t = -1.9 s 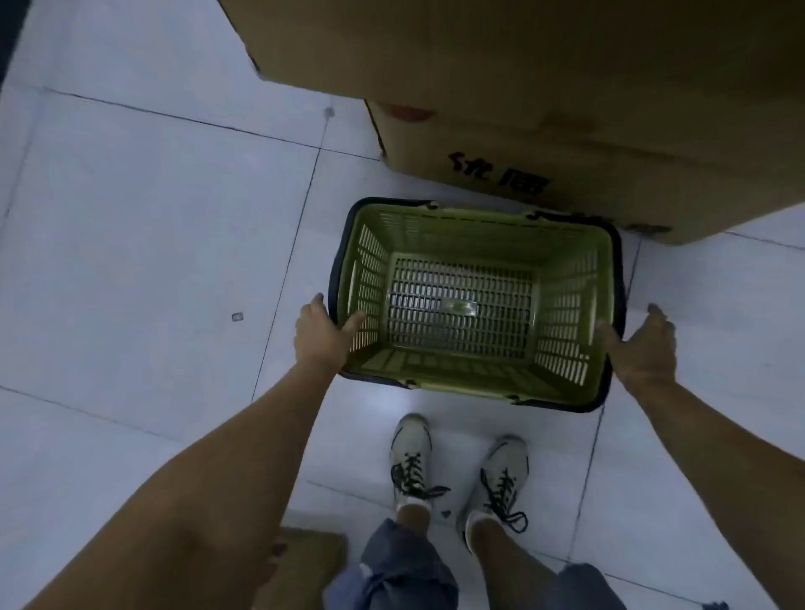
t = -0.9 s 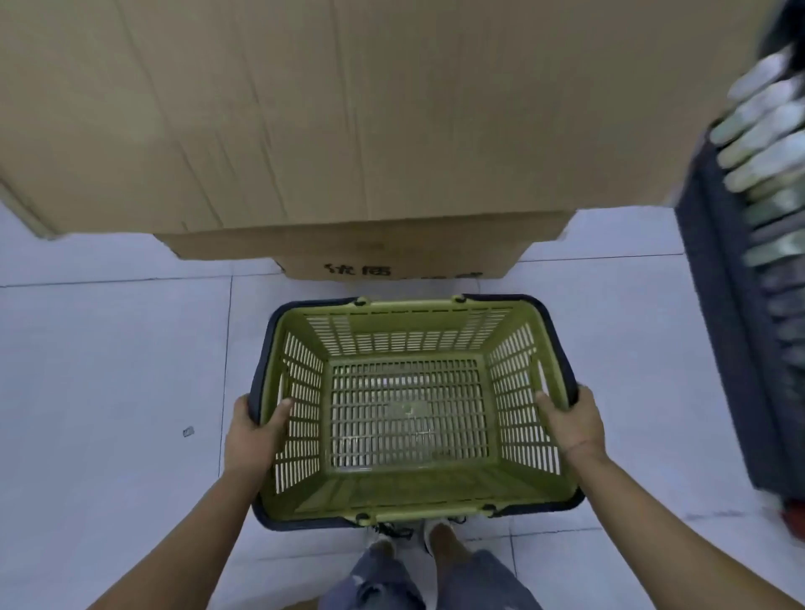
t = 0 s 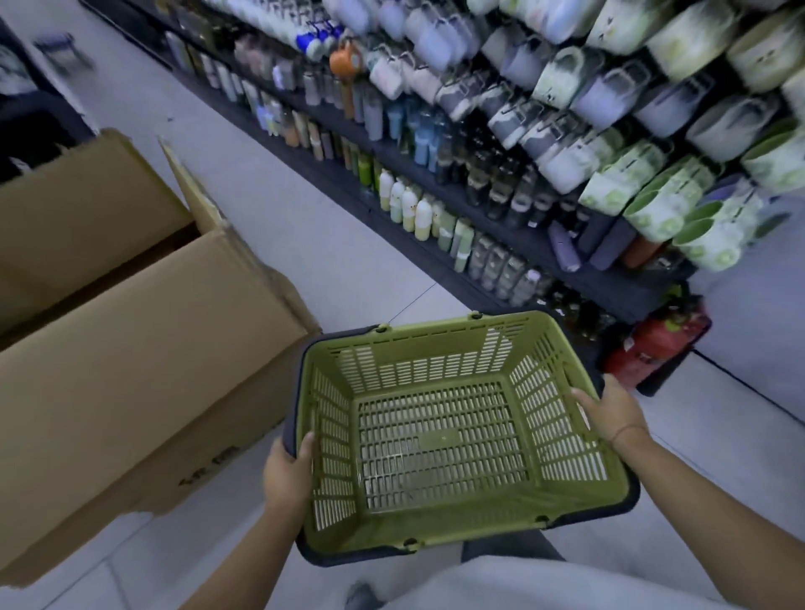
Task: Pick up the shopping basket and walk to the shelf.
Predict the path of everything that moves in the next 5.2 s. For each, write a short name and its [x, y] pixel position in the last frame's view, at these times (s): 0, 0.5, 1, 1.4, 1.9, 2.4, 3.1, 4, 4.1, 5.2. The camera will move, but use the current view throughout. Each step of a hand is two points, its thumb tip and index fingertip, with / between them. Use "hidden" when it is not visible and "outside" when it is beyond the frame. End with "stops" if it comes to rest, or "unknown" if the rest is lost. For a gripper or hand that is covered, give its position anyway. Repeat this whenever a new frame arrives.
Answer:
green shopping basket: [453, 436] [501, 299] [428, 195] [365, 143] [296, 95] [221, 66] [159, 21] outside outside outside
green shopping basket: [453, 439] [500, 303] [428, 201] [366, 151] [299, 103] [225, 75] [164, 31] outside outside outside
left hand: [309, 432]/[293, 430] [384, 310]/[376, 320] [335, 205]/[332, 215] [283, 154]/[283, 164] [228, 110]/[229, 123] [158, 79]/[160, 90] [104, 31]/[105, 42] outside outside outside
right hand: [570, 389]/[592, 388] [593, 249]/[611, 245] [500, 155]/[515, 158] [427, 110]/[438, 117] [339, 63]/[348, 70] [257, 35]/[273, 45] outside/[204, 6] outside outside outside

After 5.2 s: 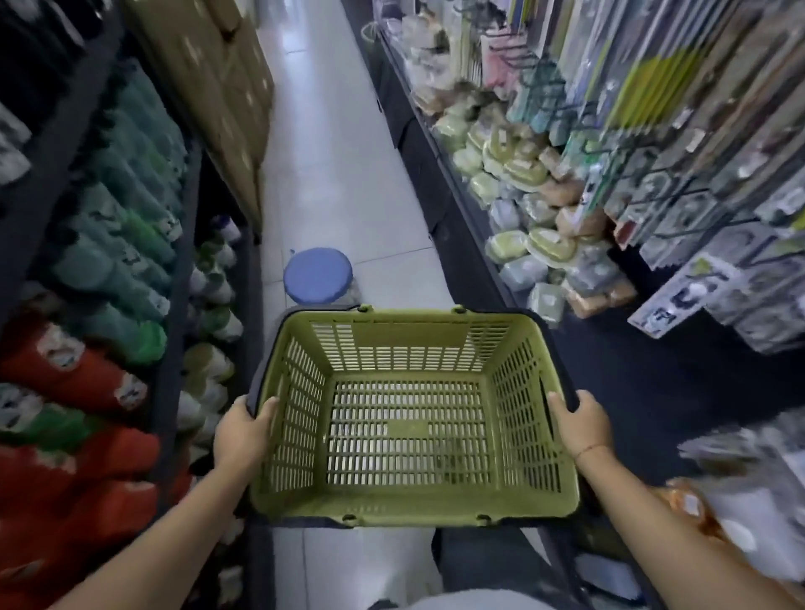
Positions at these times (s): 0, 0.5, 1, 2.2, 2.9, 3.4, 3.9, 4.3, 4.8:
green shopping basket: [410, 420] [391, 291] [388, 261] [403, 295] [385, 195] [369, 103] [339, 76] [335, 77] [349, 132]
green shopping basket: [410, 423] [384, 257] [382, 216] [400, 259] hidden hidden [392, 236] stops
left hand: [273, 394]/[266, 403] [296, 221]/[290, 230] [339, 171]/[333, 170] [378, 221]/[374, 222] unknown
right hand: [548, 391]/[561, 400] [482, 252]/[486, 263] [447, 241]/[460, 254] [427, 294]/[432, 300] unknown

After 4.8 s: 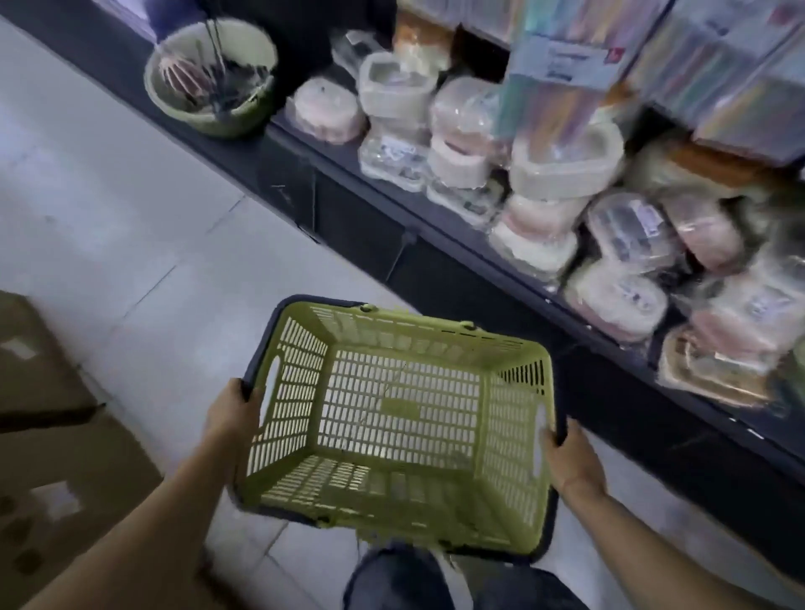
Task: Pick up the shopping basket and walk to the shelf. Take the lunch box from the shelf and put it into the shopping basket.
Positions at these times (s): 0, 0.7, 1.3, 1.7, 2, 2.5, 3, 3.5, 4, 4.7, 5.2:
green shopping basket: [400, 421] [399, 395] [422, 393] [422, 393] [422, 393] [422, 393] hidden hidden hidden hidden hidden
left hand: [259, 383]/[252, 396] [320, 357]/[304, 351] [413, 322]/[411, 310] outside/[793, 302] unknown
right hand: [545, 421]/[558, 430] [482, 421]/[499, 425] [544, 378]/[567, 364] outside unknown

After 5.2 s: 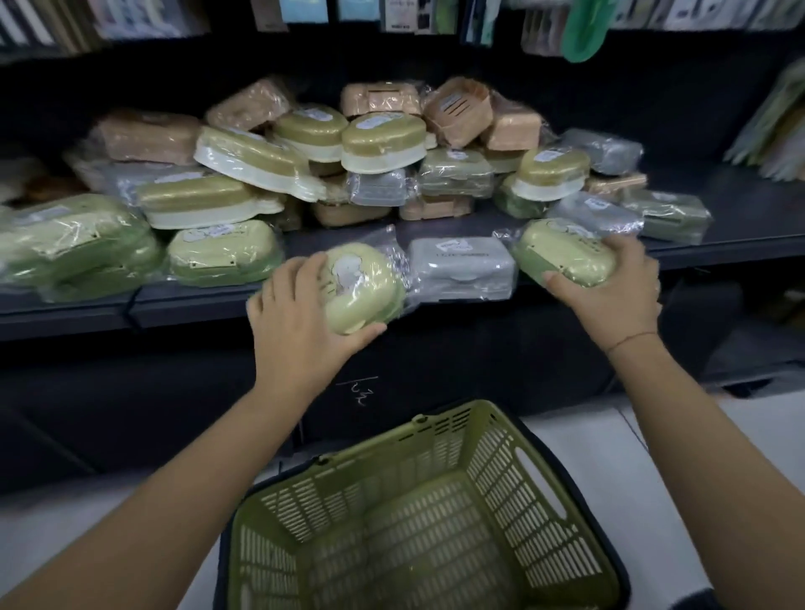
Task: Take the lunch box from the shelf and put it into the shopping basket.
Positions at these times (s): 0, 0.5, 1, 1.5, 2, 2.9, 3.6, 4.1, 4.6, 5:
light green lunch box: [356, 287] [375, 240] [341, 435] [340, 502] [355, 501] [359, 504] [353, 518] stops
light green lunch box: [566, 253] [484, 216] [454, 412] [469, 519] [436, 502] [431, 505] [434, 519] stops
blue-gray lunch box: [460, 268] [460, 268] [460, 268] [460, 268] hidden hidden [435, 222] [432, 279] [360, 495] [343, 503]
blue-gray lunch box: [596, 216] [596, 216] [596, 216] [596, 216] hidden hidden [585, 217] [571, 262] [440, 500] [429, 487]
left hand: [383, 327]/[318, 262] [410, 262]/[341, 229] [374, 469]/[308, 403] [361, 536]/[330, 465] [364, 528]/[349, 472] [369, 513]/[357, 473] [454, 230]/[420, 199] [441, 311]/[404, 255] [362, 531]/[348, 480] [336, 544]/[344, 484]
right hand: [542, 275]/[599, 236] [463, 236]/[513, 208] [459, 450]/[473, 405] [467, 553]/[477, 501] [446, 531]/[444, 471] [429, 485]/[457, 462] [572, 234]/[612, 200] [561, 272]/[602, 253] [436, 521]/[462, 480] [437, 514]/[449, 475]

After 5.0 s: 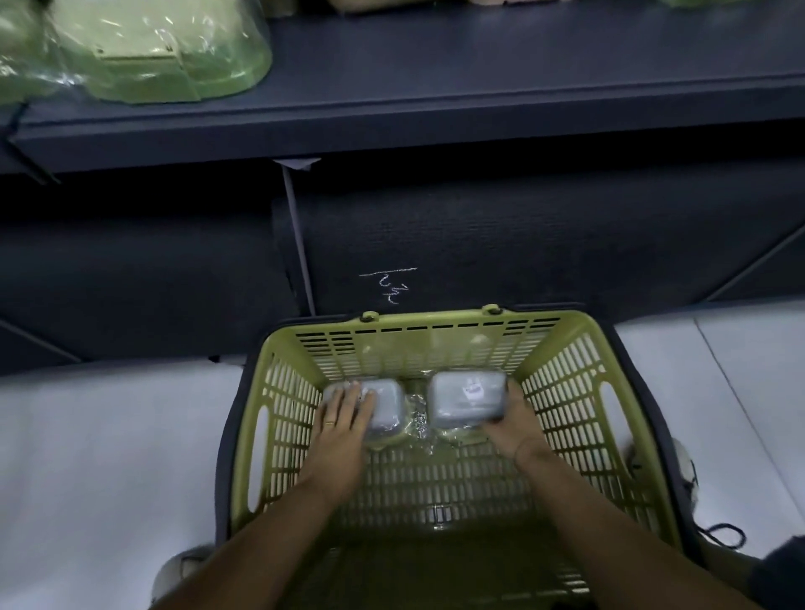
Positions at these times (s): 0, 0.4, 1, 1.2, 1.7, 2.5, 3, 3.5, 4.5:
blue-gray lunch box: [367, 406] [383, 396] [383, 396] [383, 396] [383, 396] hidden hidden hidden hidden
blue-gray lunch box: [467, 396] [449, 408] stops
olive carrot-shaped lunch box: outside outside outside outside outside [361, 403] [365, 396] [378, 394] [378, 394]
gray-green lunch box: outside outside outside outside outside [486, 372] [461, 384] stops
left hand: [360, 446]/[368, 387] [414, 408]/[397, 359] outside outside outside [358, 432]/[345, 365] [344, 436]/[347, 380] [375, 405]/[367, 338] outside
right hand: [474, 425]/[490, 384] [477, 361]/[488, 337] outside outside outside [482, 408]/[509, 338] [455, 409]/[492, 354] [468, 373]/[498, 327] outside

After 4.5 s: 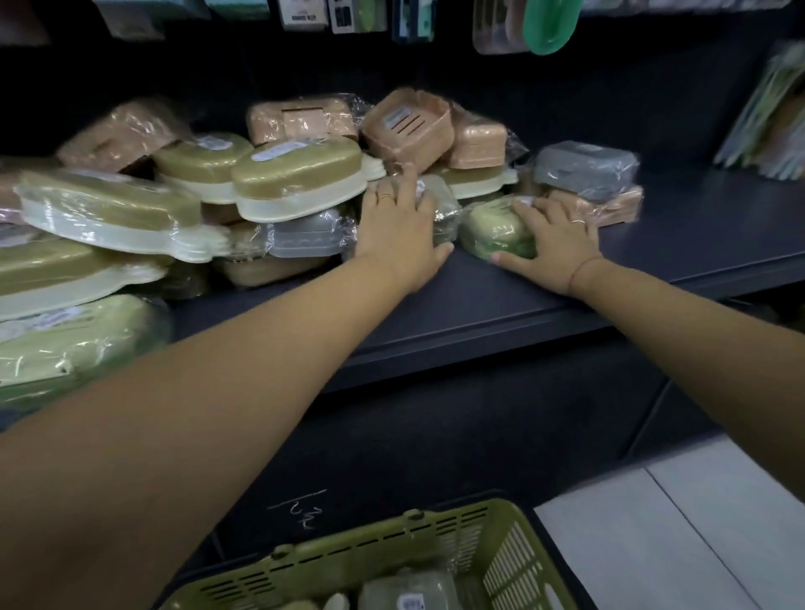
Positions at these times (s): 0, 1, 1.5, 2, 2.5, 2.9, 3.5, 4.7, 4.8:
gray-green lunch box: [421, 209] [422, 278] [351, 388] outside outside outside stops
light green lunch box: [503, 228] [552, 283] [549, 296] [407, 598] [387, 591] [396, 588] stops
olive carrot-shaped lunch box: [302, 176] [302, 176] [302, 176] [302, 176] [302, 176] [302, 176] [326, 193] [237, 524] outside
peach lunch box: [407, 130] [407, 130] [407, 130] [407, 130] [407, 130] [407, 130] [432, 160] [404, 374] [397, 507]
left hand: [451, 239]/[428, 180] [441, 288]/[412, 225] [401, 398]/[377, 274] outside outside outside/[304, 572] [347, 219]/[322, 135] outside/[194, 451] outside/[214, 591]
right hand: [491, 253]/[513, 200] [561, 316]/[558, 244] [564, 349]/[560, 252] outside/[403, 546] outside/[412, 543] [346, 586]/[359, 530] [434, 159]/[438, 190] [394, 429]/[421, 319] [398, 609]/[416, 417]

